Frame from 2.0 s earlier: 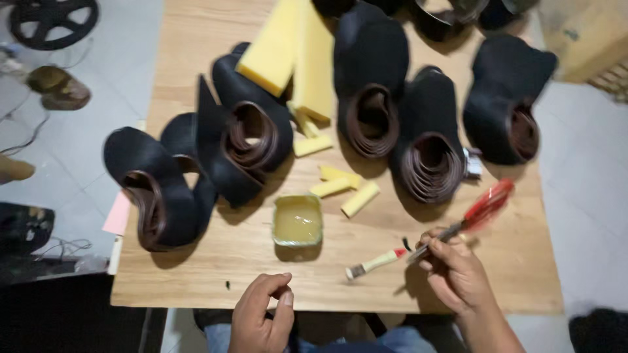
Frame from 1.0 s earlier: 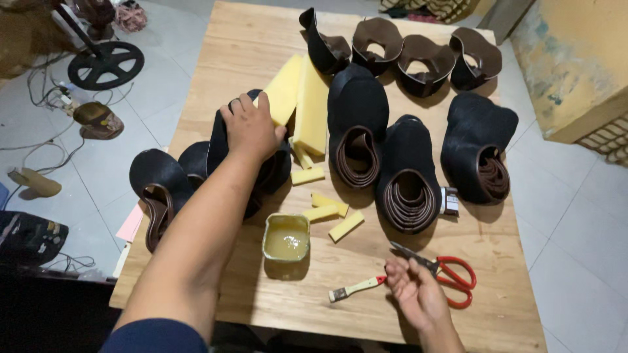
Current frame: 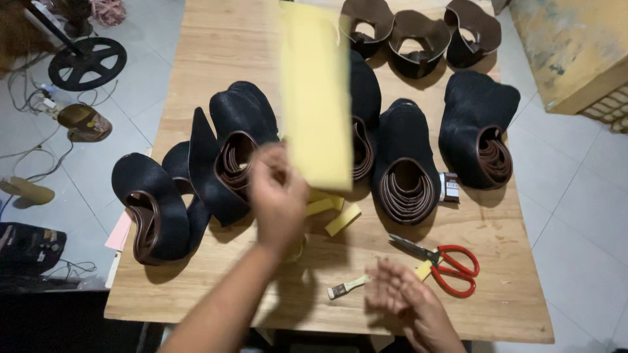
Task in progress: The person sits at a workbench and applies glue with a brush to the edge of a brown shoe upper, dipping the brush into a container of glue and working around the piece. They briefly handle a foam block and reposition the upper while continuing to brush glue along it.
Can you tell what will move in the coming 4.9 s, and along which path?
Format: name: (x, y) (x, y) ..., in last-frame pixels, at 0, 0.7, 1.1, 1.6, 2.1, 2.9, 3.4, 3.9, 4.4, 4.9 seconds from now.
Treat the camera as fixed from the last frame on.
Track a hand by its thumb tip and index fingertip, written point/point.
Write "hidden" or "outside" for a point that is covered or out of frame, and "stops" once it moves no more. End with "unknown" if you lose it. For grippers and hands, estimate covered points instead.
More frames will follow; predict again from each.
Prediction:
yellow foam block: (316, 98) (430, 268) (376, 224) (373, 221) (502, 218) (452, 149) stops
yellow foam block: (311, 99) (277, 80) (247, 53) (344, 205) (465, 202) (404, 178) stops
black and brown shoe upper: (149, 206) (149, 206) (149, 206) (149, 206) (149, 206) (149, 206) (118, 100) (105, 143) (222, 259) (214, 232)
left hand: (297, 172)/(292, 163) (290, 106)/(264, 109) (259, 103)/(247, 97) (322, 261)/(329, 233) (273, 261)/(275, 248) (146, 165)/(157, 173) (149, 161)/(174, 167) (164, 212)/(168, 206) (279, 211)/(269, 208) (290, 225)/(290, 219)
right hand: (401, 276)/(384, 264) (414, 312)/(419, 290) (376, 277)/(392, 247) (365, 260)/(377, 238) (476, 237)/(477, 223) (444, 204)/(447, 197) (363, 208)/(363, 200) (355, 217)/(353, 211) (312, 217)/(308, 215) (297, 216)/(296, 217)

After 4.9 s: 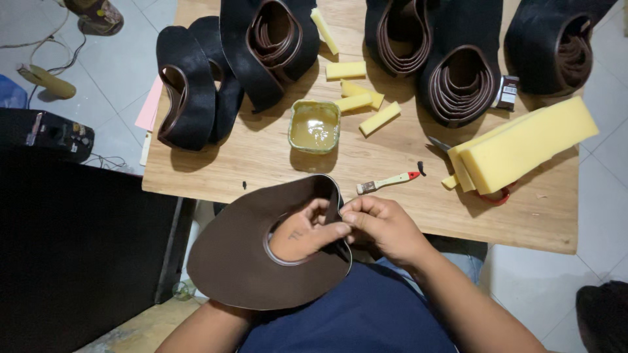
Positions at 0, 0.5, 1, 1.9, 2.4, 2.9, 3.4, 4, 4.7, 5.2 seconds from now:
red-tipped glue brush: (389, 181) (389, 181) (389, 181) (374, 179) (329, 112) (355, 136) (329, 177) (329, 161) (353, 121) (355, 74)
black and brown shoe upper: (267, 245) (259, 251) (249, 238) (260, 218) (263, 206) (250, 203) (261, 205) (259, 201) (261, 173) (264, 174)
left hand: (344, 229)/(340, 217) (317, 217)/(319, 208) (300, 204)/(303, 201) (295, 198)/(296, 182) (298, 191)/(300, 180) (288, 185)/(296, 162) (292, 184)/(297, 173) (289, 182)/(298, 155) (291, 179)/(309, 160) (289, 182)/(303, 154)
right hand: (348, 215)/(345, 214) outside unknown

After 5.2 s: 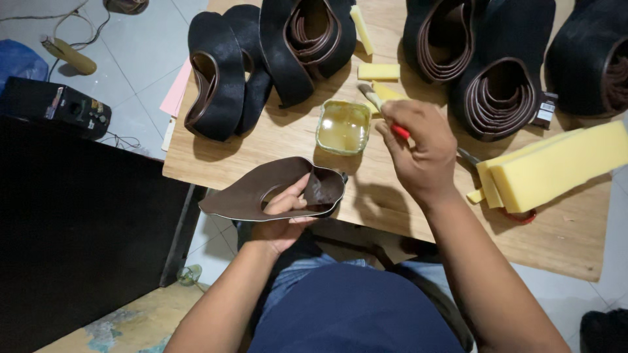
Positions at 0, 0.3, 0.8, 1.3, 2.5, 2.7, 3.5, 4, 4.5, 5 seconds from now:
red-tipped glue brush: (383, 111) (345, 174) (335, 181) (337, 184) (355, 196) (366, 206) (378, 219) (379, 210) (385, 218) (375, 128)
black and brown shoe upper: (277, 190) (276, 187) (277, 187) (277, 189) (285, 204) (284, 211) (305, 235) (310, 237) (300, 213) (302, 197)
left hand: (302, 204)/(318, 173) (303, 201)/(320, 173) (304, 200)/(324, 174) (305, 200)/(324, 176) (323, 203)/(326, 172) (324, 205)/(324, 165) (331, 222)/(328, 181) (333, 224)/(327, 181) (337, 210)/(324, 169) (324, 203)/(321, 167)
right hand: (381, 131)/(387, 118) (359, 173)/(356, 165) (341, 191)/(342, 180) (336, 193)/(335, 181) (359, 204)/(356, 195) (369, 211)/(365, 205) (383, 221)/(380, 217) (378, 212)/(376, 211) (387, 216)/(384, 212) (371, 128)/(375, 118)

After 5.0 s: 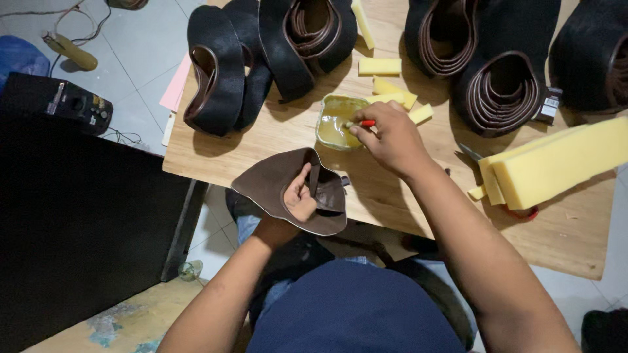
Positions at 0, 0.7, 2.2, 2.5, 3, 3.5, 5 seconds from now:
red-tipped glue brush: (357, 125) (341, 188) (359, 200) (374, 128) (374, 163) (351, 175) (367, 213)
black and brown shoe upper: (292, 191) (294, 200) (294, 187) (293, 185) (286, 179) (292, 177) (301, 193)
left hand: (313, 197)/(310, 163) (314, 207)/(319, 170) (311, 203)/(315, 169) (311, 201)/(316, 174) (311, 189)/(318, 173) (314, 202)/(315, 171) (317, 208)/(320, 168)
right hand: (354, 125)/(357, 116) (337, 196)/(339, 187) (357, 203)/(359, 194) (365, 138)/(372, 129) (368, 168)/(368, 159) (355, 203)/(355, 190) (361, 217)/(362, 206)

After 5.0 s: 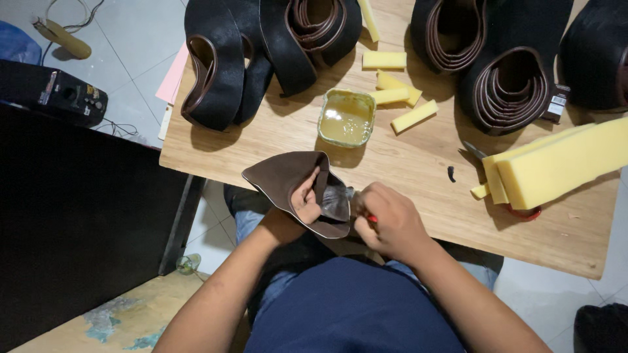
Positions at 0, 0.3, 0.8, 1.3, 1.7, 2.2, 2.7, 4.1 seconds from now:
red-tipped glue brush: (365, 213) (361, 203) (356, 205) (369, 213) (409, 197) (375, 197) (374, 206) (381, 198)
black and brown shoe upper: (299, 191) (300, 196) (300, 228) (301, 219) (285, 196) (275, 207) (272, 211) (278, 222)
left hand: (315, 206)/(319, 166) (318, 203)/(325, 170) (318, 214)/(323, 179) (330, 213)/(330, 172) (329, 206)/(331, 160) (317, 220)/(331, 163) (318, 222)/(322, 163) (328, 228)/(328, 165)
right hand: (359, 216)/(361, 206) (361, 213)/(360, 203) (355, 215)/(355, 208) (367, 214)/(370, 209) (403, 199)/(411, 191) (367, 204)/(371, 197) (373, 220)/(375, 211) (383, 214)/(382, 204)

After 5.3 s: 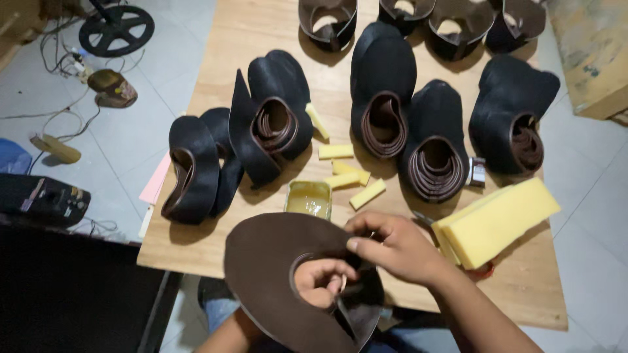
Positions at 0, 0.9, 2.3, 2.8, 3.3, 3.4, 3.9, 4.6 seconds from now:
black and brown shoe upper: (302, 279) (244, 72) (293, 1) (293, 1) hidden hidden hidden hidden
black and brown shoe upper: (192, 169) hidden hidden hidden (178, 147) (178, 147) (140, 296) (257, 312)
black and brown shoe upper: (328, 22) (327, 6) (349, 6) (349, 6) hidden hidden hidden hidden
left hand: (338, 286)/(353, 276) (211, 63)/(222, 54) outside (225, 108)/(227, 97) (203, 191)/(157, 173) (199, 193)/(161, 173) (200, 240)/(198, 216) (326, 295)/(329, 287)
right hand: (354, 242)/(347, 235) (335, 1)/outside (494, 113)/(487, 106) (446, 94)/(439, 94) (433, 277)/(424, 286) (439, 285)/(429, 293) (387, 277)/(380, 274) (345, 273)/(340, 278)

